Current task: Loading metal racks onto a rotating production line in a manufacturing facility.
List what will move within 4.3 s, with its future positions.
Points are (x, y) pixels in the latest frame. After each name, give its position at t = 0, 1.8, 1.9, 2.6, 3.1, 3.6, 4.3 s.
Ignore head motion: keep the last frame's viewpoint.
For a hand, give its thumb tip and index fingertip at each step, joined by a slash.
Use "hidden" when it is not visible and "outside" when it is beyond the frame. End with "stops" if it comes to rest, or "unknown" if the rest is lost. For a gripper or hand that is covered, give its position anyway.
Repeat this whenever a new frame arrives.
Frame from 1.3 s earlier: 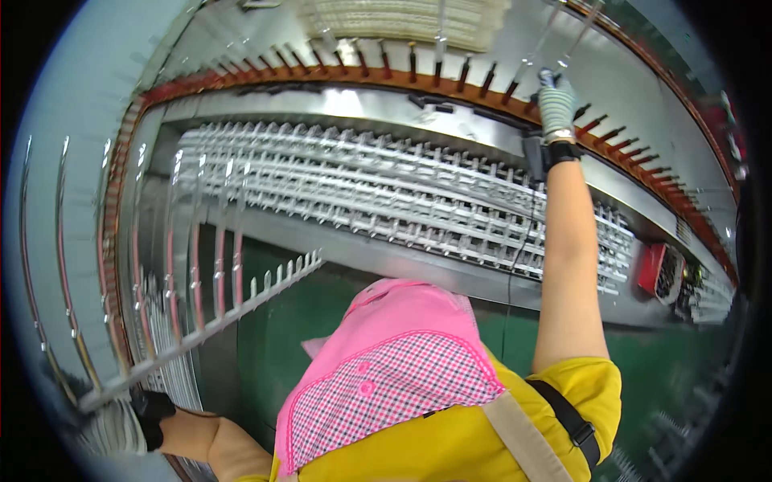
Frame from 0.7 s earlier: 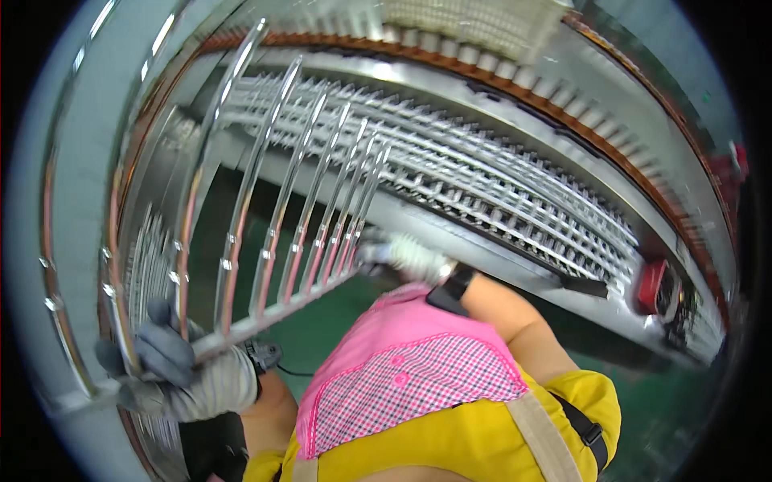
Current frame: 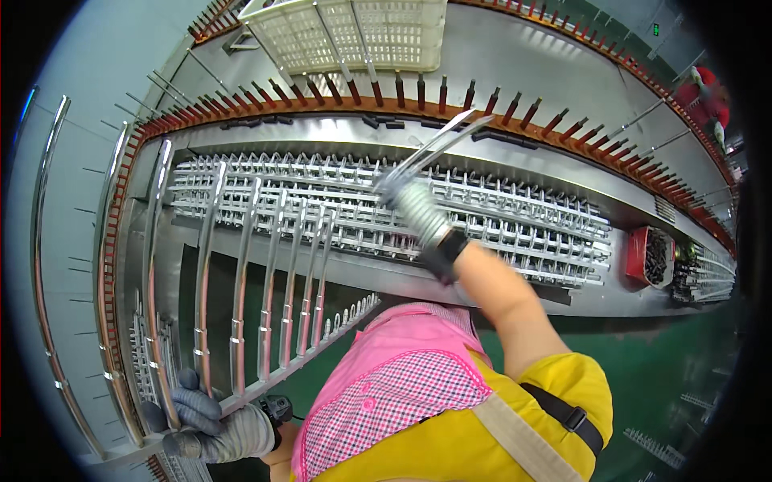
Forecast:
metal rack with pegs holding chrome tubes: (253, 390) (239, 384) (235, 386) (281, 378) (298, 377) (305, 377) (277, 383)
pair of chrome tubes: hidden (327, 253) (335, 249) (634, 157) (570, 81) (627, 155) hidden
left hand: (159, 438)/(166, 395) (158, 425)/(206, 408) (157, 423)/(206, 408) (188, 423)/(182, 365) (186, 416)/(190, 366) (201, 415)/(186, 366) (184, 413)/(202, 371)
right hand: (387, 194)/(385, 194) (320, 318)/(319, 320) (320, 318)/(319, 315) (590, 127)/(585, 127) (553, 97)/(554, 102) (586, 132)/(581, 131) (454, 205)/(444, 196)

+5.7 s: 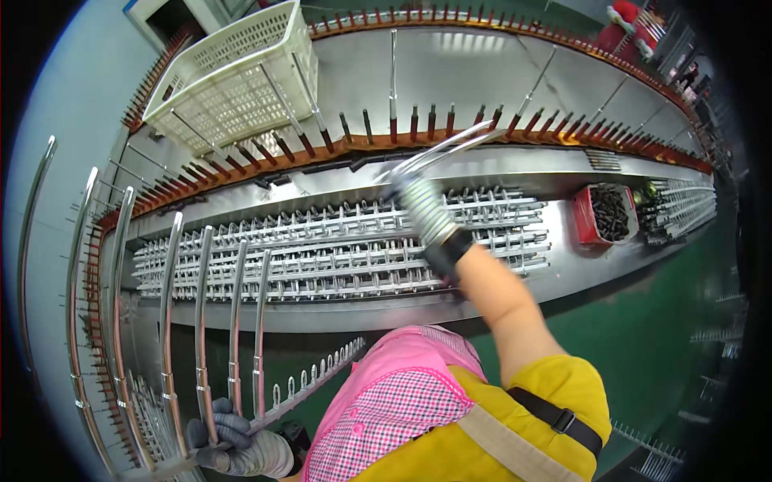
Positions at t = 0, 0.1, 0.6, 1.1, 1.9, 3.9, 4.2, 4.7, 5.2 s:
metal rack with pegs holding chrome tubes: (256, 425) (259, 418) (254, 424) (249, 410) (275, 410) (296, 327) (292, 336) (326, 334) (364, 343)
pair of chrome tubes: (444, 148) (520, 114) (480, 77) (402, 93) hidden hidden hidden hidden hidden
pair of chrome tubes: hidden hidden hidden hidden hidden (519, 71) (442, 43) (539, 98) (505, 66)
left hand: (187, 444)/(194, 410) (190, 448)/(181, 410) (198, 455)/(188, 419) (188, 436)/(176, 399) (207, 460)/(206, 422) (229, 352)/(245, 328) (231, 357)/(230, 330) (257, 360)/(245, 330) (296, 379)/(291, 341)
right hand: (392, 183)/(389, 185) (478, 108)/(472, 112) (449, 92)/(451, 99) (408, 121)/(412, 120) (467, 115)/(475, 110) (484, 72)/(482, 73) (441, 69)/(447, 73) (503, 99)/(498, 102) (491, 92)/(495, 95)

